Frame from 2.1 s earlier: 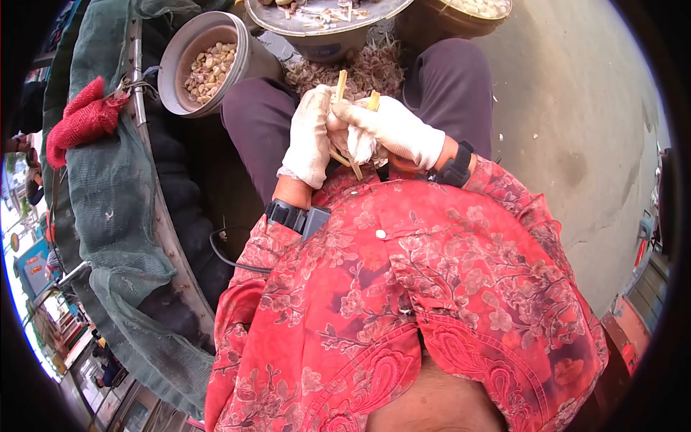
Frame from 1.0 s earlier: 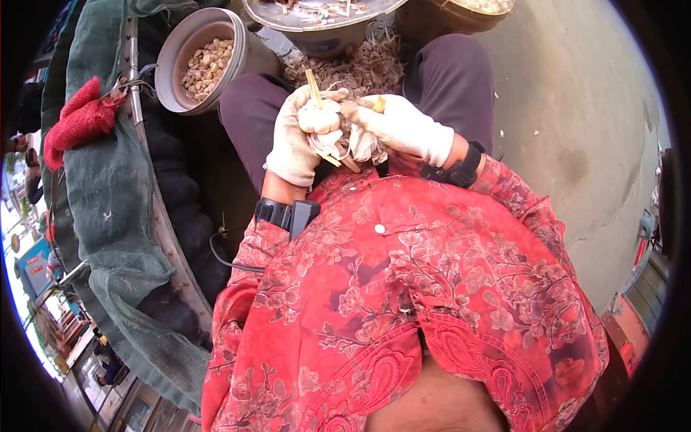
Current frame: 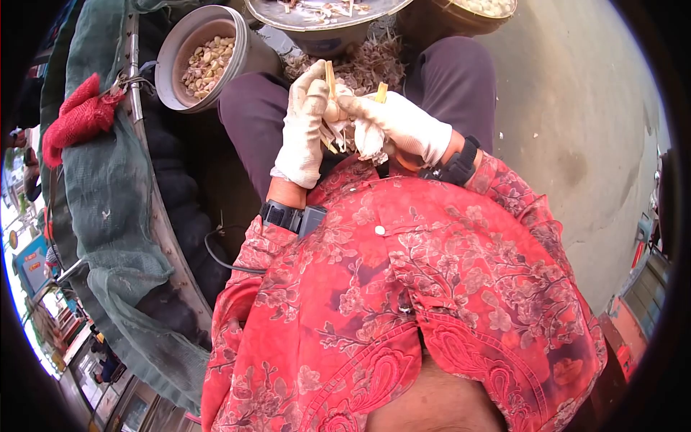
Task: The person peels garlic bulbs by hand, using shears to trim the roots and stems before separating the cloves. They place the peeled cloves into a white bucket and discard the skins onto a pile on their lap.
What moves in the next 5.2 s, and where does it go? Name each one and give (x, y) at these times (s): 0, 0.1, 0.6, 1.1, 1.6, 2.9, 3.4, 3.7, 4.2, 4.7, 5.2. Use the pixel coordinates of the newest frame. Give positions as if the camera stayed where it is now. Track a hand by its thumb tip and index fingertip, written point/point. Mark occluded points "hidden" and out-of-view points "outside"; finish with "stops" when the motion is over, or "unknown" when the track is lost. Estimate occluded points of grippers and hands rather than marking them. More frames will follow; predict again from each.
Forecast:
garlic bulb with long stem: (336, 107) (334, 106) (332, 117) (321, 113) (323, 131) (307, 114) (320, 123) (329, 132) (337, 117) (329, 114) (304, 94)
garlic bulb with short yellow stem: (369, 136) (367, 135) (367, 153) (370, 154) (370, 152) (374, 149) (369, 149) (372, 160) (366, 138) (360, 152) (369, 158)
left hand: (308, 80)/(322, 68) (315, 82)/(321, 71) (316, 82)/(342, 90) (300, 82)/(334, 85) (314, 97)/(340, 97) (293, 90)/(310, 86) (312, 96)/(334, 102) (328, 102)/(342, 108) (327, 86)/(343, 90) (312, 86)/(336, 88) (293, 76)/(317, 72)
right hand: (347, 103)/(349, 130) (345, 101)/(344, 127) (334, 125)/(343, 134) (346, 136)/(351, 144) (343, 121)/(346, 135) (349, 132)/(355, 138) (346, 123)/(349, 134) (343, 139)/(347, 148) (344, 105)/(342, 125) (335, 126)/(343, 138) (348, 146)/(354, 148)

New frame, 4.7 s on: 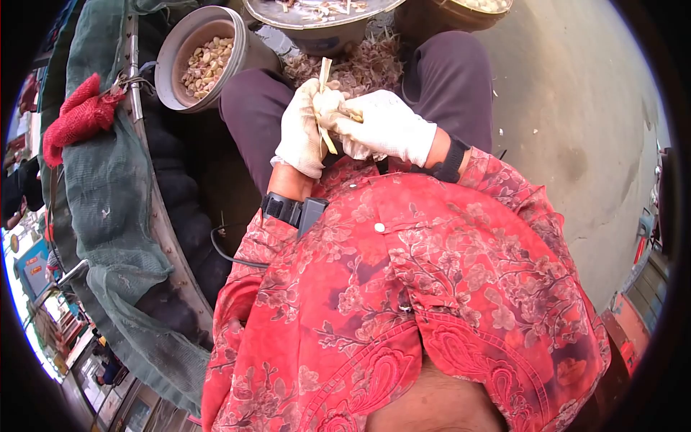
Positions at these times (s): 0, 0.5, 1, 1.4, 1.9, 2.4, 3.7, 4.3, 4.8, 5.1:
garlic bulb with long stem: (327, 109) (302, 90) (315, 108) (320, 115) (323, 118) (317, 110) (305, 35) (309, 26) (293, 29) (284, 39)
garlic bulb with short yellow stem: (358, 146) (369, 152) (362, 125) (367, 135) (364, 136) (366, 157) outside stops
orange-handled shears: hidden hidden hidden hidden (404, 159) hidden hidden (432, 30) stops
left hand: (310, 82)/(334, 84) (290, 72)/(314, 68) (327, 102)/(332, 82) (314, 88)/(340, 89) (317, 91)/(342, 97) (313, 90)/(333, 86) (287, 15)/(309, 9) (294, 10)/(325, 7) (299, 20)/(303, 5) (272, 28)/(286, 15)
right hand: (333, 120)/(341, 133) (346, 141)/(352, 142) (342, 99)/(345, 115) (338, 112)/(346, 130) (336, 117)/(344, 139) (334, 145)/(351, 155) (351, 22)/(356, 13) (304, 17)/(306, 38) (304, 22)/(309, 41) (328, 3)/(329, 33)

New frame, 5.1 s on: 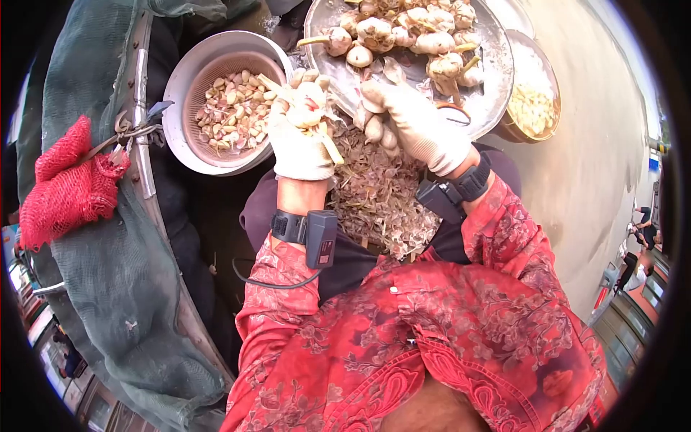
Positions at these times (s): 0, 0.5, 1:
garlic bulb with long stem: (306, 106) (308, 105) (370, 112)
left hand: (293, 91)/(307, 76) (303, 92)/(301, 72) (342, 78)/(372, 85)
right hand: (362, 87)/(360, 119) (329, 65)/(338, 61) (381, 96)/(375, 114)

